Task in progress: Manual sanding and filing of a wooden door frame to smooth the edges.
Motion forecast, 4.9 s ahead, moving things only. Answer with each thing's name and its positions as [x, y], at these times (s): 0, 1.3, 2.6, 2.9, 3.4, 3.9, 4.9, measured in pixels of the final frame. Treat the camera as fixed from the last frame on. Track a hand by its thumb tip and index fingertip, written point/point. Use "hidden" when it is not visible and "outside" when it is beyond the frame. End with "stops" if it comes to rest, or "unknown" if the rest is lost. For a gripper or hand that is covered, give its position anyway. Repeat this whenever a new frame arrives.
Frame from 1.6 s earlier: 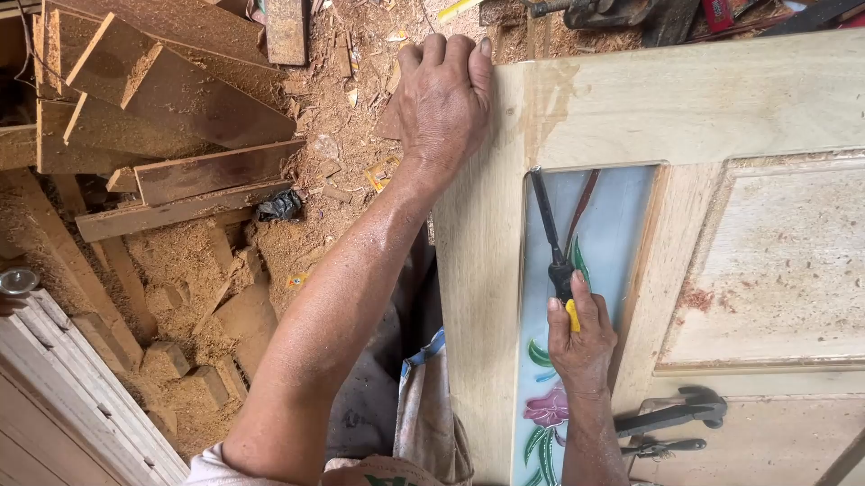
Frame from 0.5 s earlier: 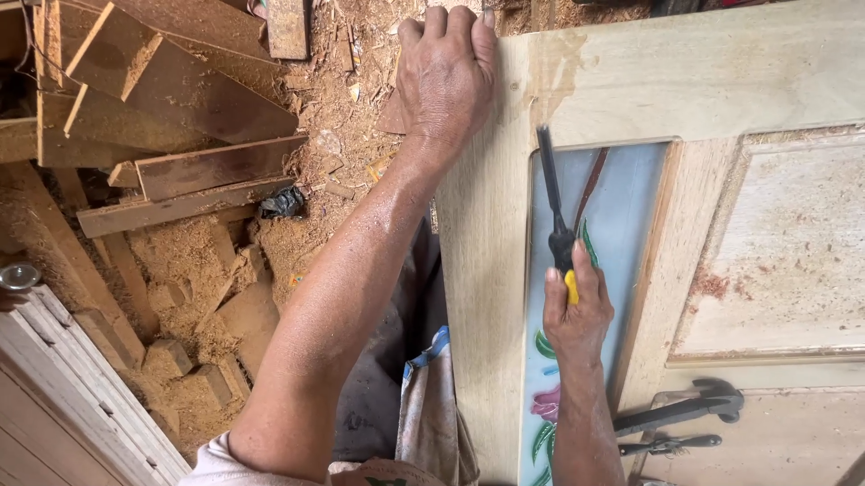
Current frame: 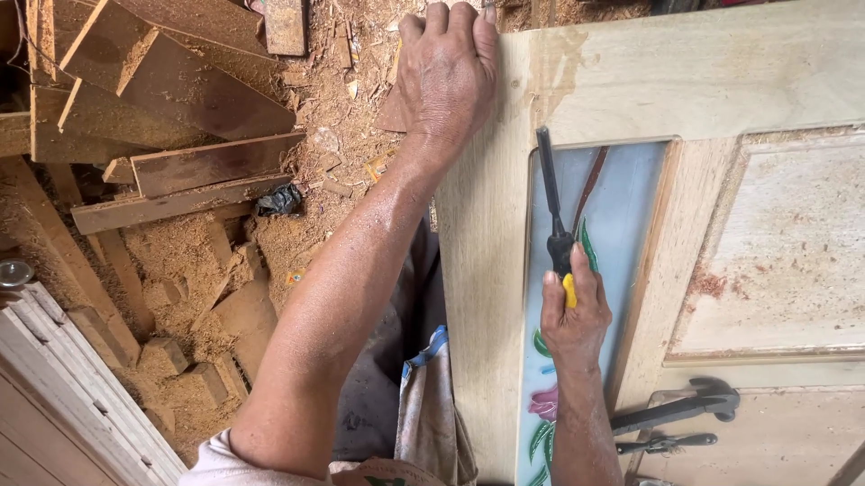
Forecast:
chisel with black and yellow handle: [561, 247] [557, 207] [560, 174] [559, 169] [554, 252] [551, 262] [554, 215]
right hand: [552, 276]/[577, 252] [549, 238]/[576, 211] [550, 206]/[579, 177] [548, 203]/[576, 173] [543, 280]/[570, 257] [541, 291]/[568, 266] [542, 247]/[572, 221]

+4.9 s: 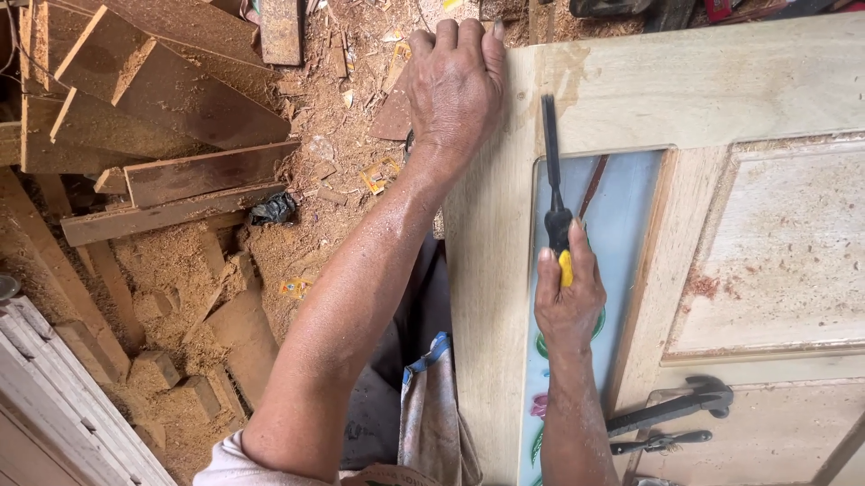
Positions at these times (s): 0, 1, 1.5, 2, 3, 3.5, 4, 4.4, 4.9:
chisel with black and yellow handle: [558, 223] [553, 222] [548, 215] [550, 207] [547, 210] [544, 212] [551, 193] [554, 261] [551, 248]
right hand: [547, 254]/[577, 228] [543, 253]/[571, 227] [540, 247]/[567, 220] [540, 238]/[567, 210] [538, 243]/[565, 213] [535, 244]/[563, 214] [539, 226]/[569, 195] [543, 291]/[571, 269] [540, 276]/[567, 254]

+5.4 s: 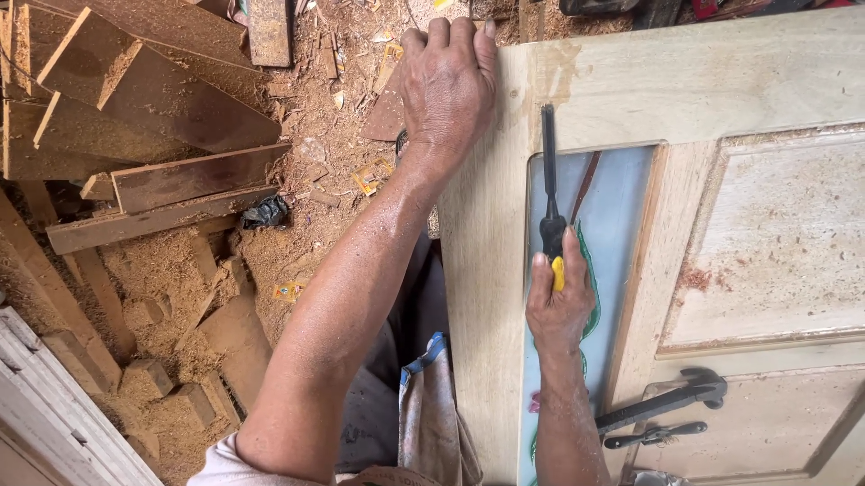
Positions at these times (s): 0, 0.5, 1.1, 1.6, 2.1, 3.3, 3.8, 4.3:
chisel with black and yellow handle: [553, 229] [556, 240] [560, 220] [560, 192] [564, 176] [574, 185] [571, 188] [565, 206]
right hand: [541, 259]/[569, 235] [544, 267]/[572, 244] [547, 248]/[575, 223] [549, 222]/[578, 196] [551, 209]/[583, 179] [560, 215]/[591, 190] [558, 218]/[589, 191] [552, 235]/[583, 210]

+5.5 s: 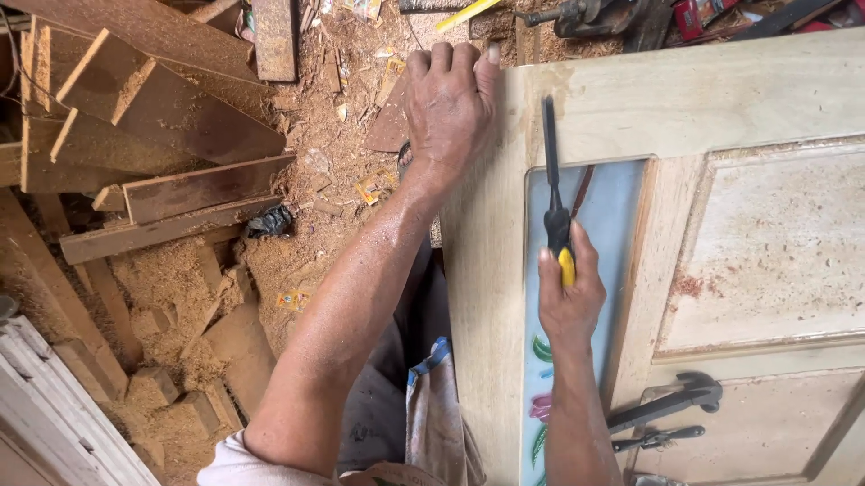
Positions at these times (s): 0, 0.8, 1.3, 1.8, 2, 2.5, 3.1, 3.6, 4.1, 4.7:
chisel with black and yellow handle: [557, 224] [725, 183] [704, 101] [570, 152] [625, 166] [647, 136] [605, 117] [589, 116] [568, 168] [631, 147]
left hand: [495, 57]/[473, 65] [506, 60]/[503, 48] [430, 63]/[437, 28] [268, 76]/[259, 55] [262, 67]/[247, 49] [269, 63]/[253, 45] [276, 74]/[268, 51] [279, 70]/[270, 51] [277, 71]/[262, 55] [276, 73]/[263, 55]
right hand: [544, 255]/[574, 227] [735, 190]/[786, 193] [723, 58]/[733, 102] [615, 156]/[578, 157] [671, 170]/[632, 171] [709, 140]/[647, 143] [636, 100]/[595, 133] [612, 103]/[579, 133] [596, 184]/[571, 181] [664, 156]/[633, 168]

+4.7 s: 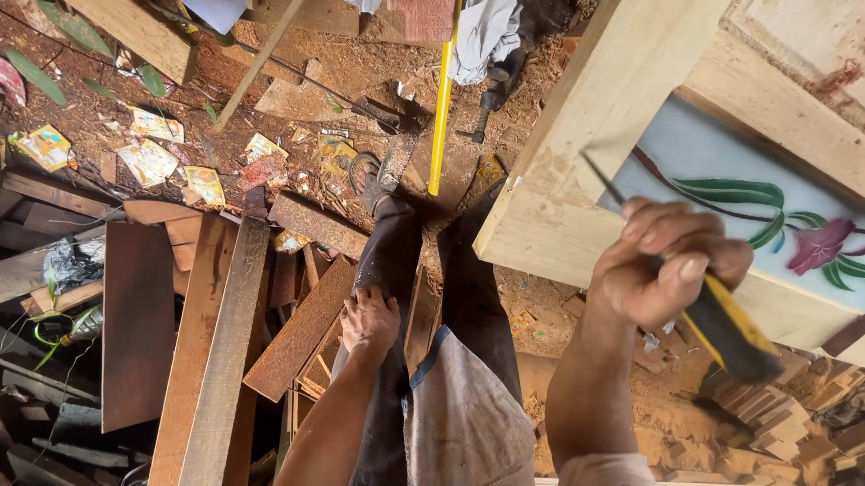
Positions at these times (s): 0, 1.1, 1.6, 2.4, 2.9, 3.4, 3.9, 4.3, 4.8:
chisel with black and yellow handle: [668, 262] [619, 286] [613, 290] [621, 258] [613, 268] [608, 280] [589, 289] [605, 294] [614, 304]
right hand: [701, 265]/[684, 265] [629, 290]/[626, 284] [634, 300]/[622, 295] [647, 260]/[636, 254] [627, 271]/[622, 268] [626, 284]/[617, 280] [606, 309]/[595, 298] [617, 306]/[610, 296] [622, 319]/[612, 306]

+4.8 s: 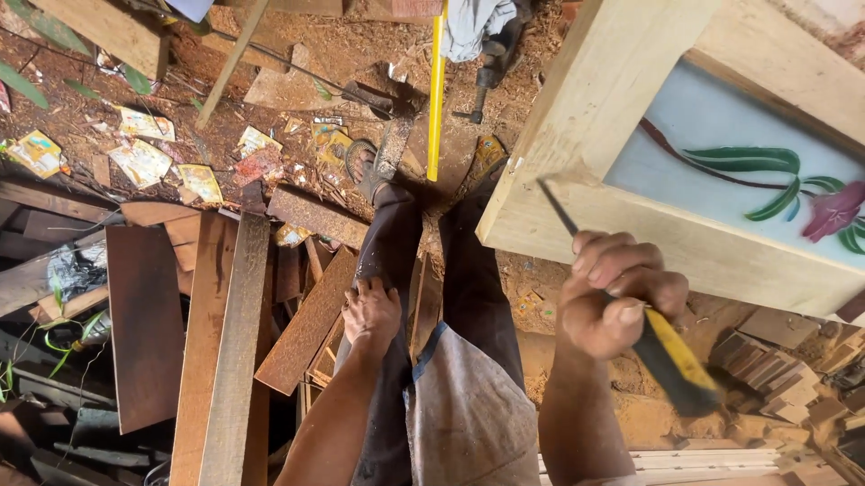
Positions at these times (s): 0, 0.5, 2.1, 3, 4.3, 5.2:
chisel with black and yellow handle: [622, 292] [657, 293] [675, 300] [651, 313] outside outside
left hand: [392, 290]/[373, 278] [396, 294]/[379, 287] [406, 297]/[389, 294] [419, 292]/[406, 268] [577, 276]/[603, 222] [569, 222]/[531, 172]
right hand: [631, 307]/[620, 293] [697, 305]/[666, 294] [698, 310]/[677, 302] [622, 285]/[626, 300] outside [547, 34]/outside

